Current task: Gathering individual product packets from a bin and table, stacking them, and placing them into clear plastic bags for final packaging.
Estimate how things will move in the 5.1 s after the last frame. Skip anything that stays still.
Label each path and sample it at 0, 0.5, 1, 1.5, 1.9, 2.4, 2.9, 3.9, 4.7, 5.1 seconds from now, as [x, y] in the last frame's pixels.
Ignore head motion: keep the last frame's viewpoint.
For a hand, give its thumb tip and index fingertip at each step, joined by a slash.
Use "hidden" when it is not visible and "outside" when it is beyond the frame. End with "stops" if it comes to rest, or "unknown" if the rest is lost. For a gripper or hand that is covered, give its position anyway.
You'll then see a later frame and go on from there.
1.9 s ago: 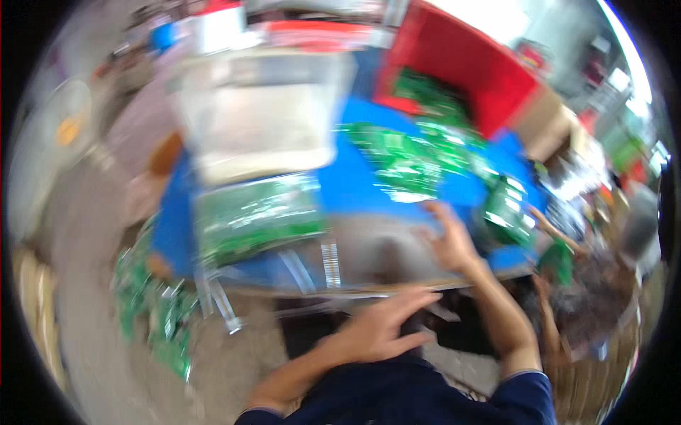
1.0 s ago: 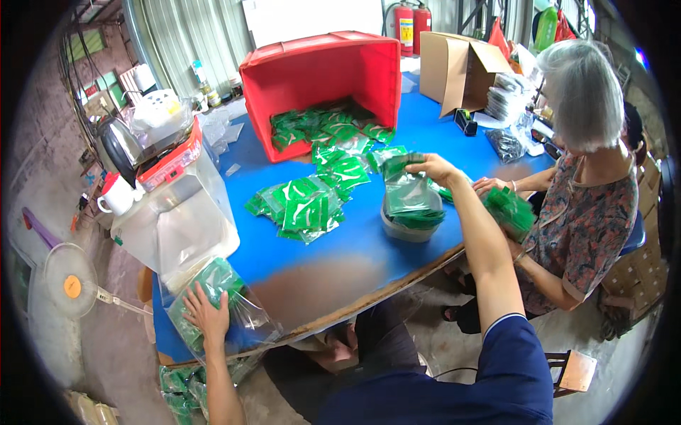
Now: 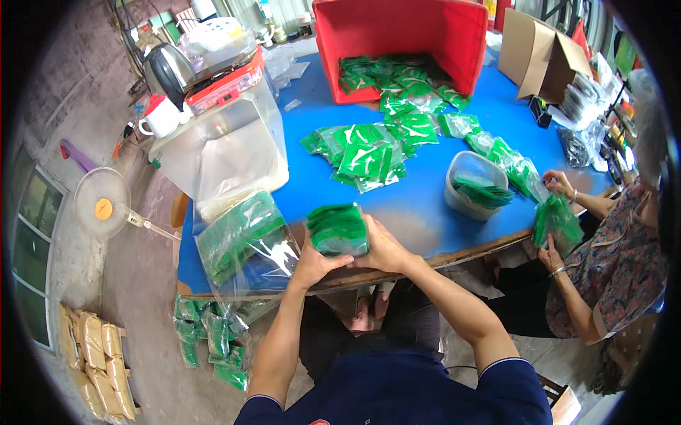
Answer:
clear plastic bag of green packets: [243, 240] [243, 240] [243, 240] [243, 240] [243, 240] [243, 240] [243, 240] [255, 244] [266, 244] [292, 252]
stack of green packets: [337, 229] [325, 249] [300, 307] [269, 327] [269, 326] [388, 293] [381, 270] [329, 240] [295, 237] [286, 246]
left hand: [348, 251]/[326, 211] [341, 272]/[333, 240] [310, 289]/[334, 249] [373, 283]/[317, 232] [359, 274]/[308, 242] [346, 290]/[342, 250] [327, 268]/[322, 262] [265, 284]/[247, 260] [295, 251]/[293, 248] [242, 237]/[251, 230]
right hand: [352, 256]/[354, 211] [343, 279]/[359, 236] [360, 276]/[315, 296] [411, 265]/[373, 262] [417, 263]/[377, 258] [395, 286]/[395, 245] [365, 289]/[392, 242] [394, 238]/[421, 191] [290, 229]/[316, 209] [291, 228]/[320, 208]

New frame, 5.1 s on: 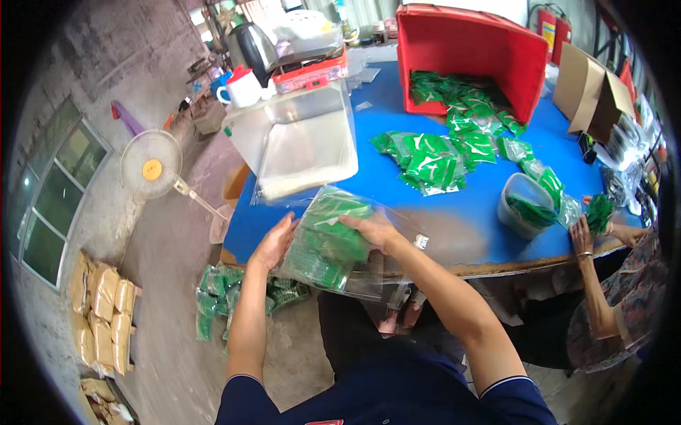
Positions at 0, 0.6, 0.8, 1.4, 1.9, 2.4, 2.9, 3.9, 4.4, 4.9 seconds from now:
clear plastic bag of green packets: [332, 242] [352, 235] [358, 236] [365, 241] [360, 233] [370, 228] [373, 227] [369, 230] [347, 189] [354, 199]
stack of green packets: [343, 228] [362, 227] [368, 230] hidden hidden hidden hidden hidden hidden hidden
left hand: [288, 218]/[295, 214] [319, 230]/[320, 216] [327, 238]/[323, 218] [346, 240]/[347, 212] [332, 300]/[290, 272] [342, 316]/[342, 314] [317, 247]/[305, 231] [325, 294]/[334, 285] [242, 172]/[253, 168] [268, 173]/[278, 180]
right hand: [340, 218]/[367, 206] [360, 234]/[389, 212] [368, 241]/[387, 225] [374, 260]/[377, 261] [344, 291]/[340, 280] [349, 312]/[343, 305] [349, 320]/[351, 316] [440, 271]/[433, 262] [421, 131]/[426, 132] [427, 139]/[431, 141]

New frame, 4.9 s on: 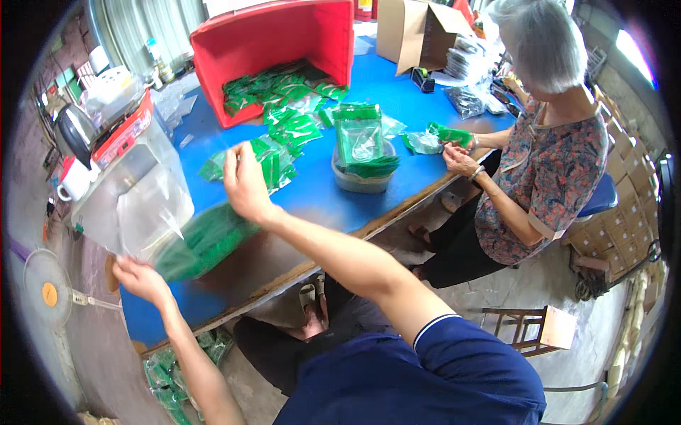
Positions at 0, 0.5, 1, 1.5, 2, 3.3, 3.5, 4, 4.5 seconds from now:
clear plastic bag of green packets: [202, 240] [246, 279] [235, 287] [253, 354] hidden hidden hidden hidden hidden
stack of green packets: [360, 134] [360, 134] [360, 134] [360, 134] [366, 135] [239, 240] [242, 255] stops
left hand: [120, 257]/[132, 258] [188, 312]/[200, 325] [206, 297]/[179, 290] [225, 371]/[234, 352] [170, 389]/[185, 363] [254, 276]/[220, 252] [257, 290]/[197, 258] stops
right hand: [227, 154]/[233, 153] [293, 242]/[298, 260] [236, 261]/[246, 226] [285, 200]/[296, 163] [366, 122]/[363, 123] [249, 267]/[246, 235] [263, 257]/[255, 210] [257, 241]/[255, 221] [264, 228]/[269, 232]

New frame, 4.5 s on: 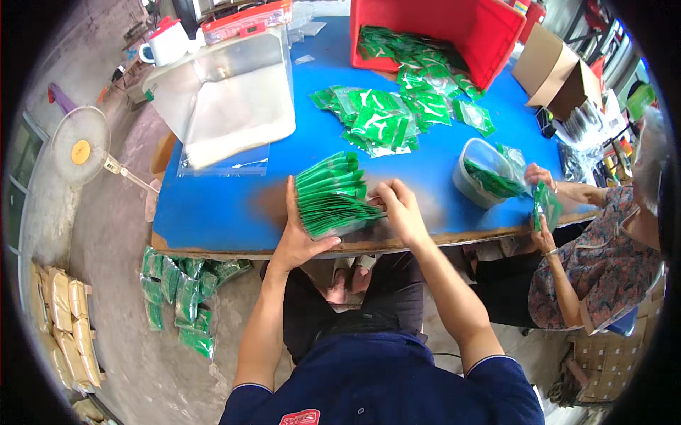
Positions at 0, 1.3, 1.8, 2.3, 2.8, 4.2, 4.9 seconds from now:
stack of green packets: [334, 195] [332, 202] [322, 201] [260, 236] [345, 248] [402, 211] [387, 214]
left hand: [338, 241]/[289, 178] [335, 233]/[287, 181] [323, 232]/[302, 189] [265, 230]/[279, 217] [342, 274]/[332, 219] [322, 233]/[301, 215] [281, 198]/[277, 198]
right hand: [374, 186]/[373, 191] [388, 167]/[346, 175] [375, 161]/[338, 180] [387, 191]/[374, 207] [350, 281]/[345, 200] [421, 197]/[400, 193] [399, 203]/[386, 195]

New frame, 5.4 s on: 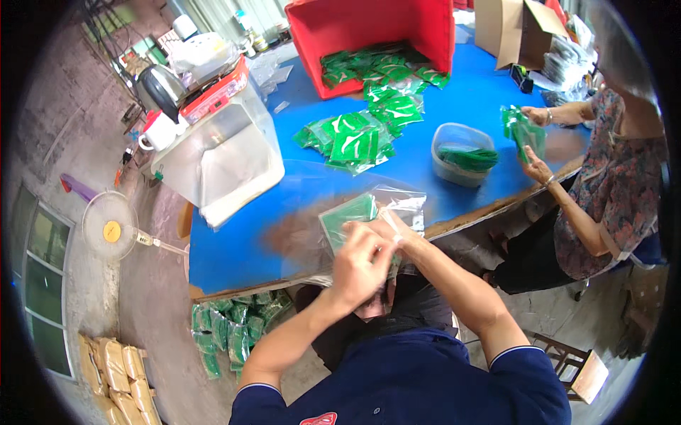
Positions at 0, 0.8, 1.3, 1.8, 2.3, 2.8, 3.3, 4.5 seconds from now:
stack of green packets: [352, 221] [315, 258] [318, 261] [330, 235] [319, 250] [313, 245] [317, 234] [296, 230]
clear plastic bag: [372, 223] [356, 251] [349, 256] [354, 238] [331, 265] [328, 256] [328, 249] [315, 242]
stack of green packets: [467, 157] [467, 157] [467, 157] [467, 157] [467, 157] [467, 157] [467, 157] [453, 137]
left hand: [390, 246]/[384, 247] [444, 246]/[440, 243] [264, 249]/[297, 237] [293, 234]/[303, 225] [278, 251]/[290, 249] [280, 252]/[287, 249] [300, 235]/[298, 217] [305, 234]/[300, 213]
right hand: [352, 225]/[351, 212] [318, 268]/[315, 250] [299, 251]/[301, 253] [381, 195]/[338, 201] [359, 218]/[338, 234] [339, 230]/[337, 245] [339, 241]/[338, 244] [459, 120]/[462, 115]

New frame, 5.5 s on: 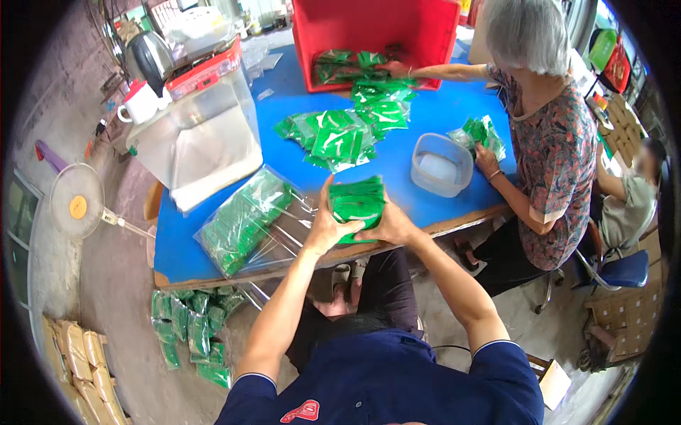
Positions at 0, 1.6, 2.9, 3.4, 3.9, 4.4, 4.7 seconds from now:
clear plastic bag: [259, 228] [259, 228] [279, 214] [289, 217] [294, 218] [294, 212] [265, 225]
stack of green packets: [356, 207] [387, 169] [287, 196] [285, 203] [289, 204] hidden hidden
left hand: [361, 225]/[330, 175] [315, 240]/[285, 202] [328, 198]/[324, 191] [245, 201]/[244, 192] [266, 224]/[255, 190] [315, 228]/[300, 191] [269, 249]/[268, 211]
right hand: [357, 236]/[367, 180] [387, 190]/[428, 149] [294, 197]/[286, 195] [287, 197]/[321, 184] [287, 226]/[308, 194] [326, 124]/[341, 106] [301, 144]/[315, 120]

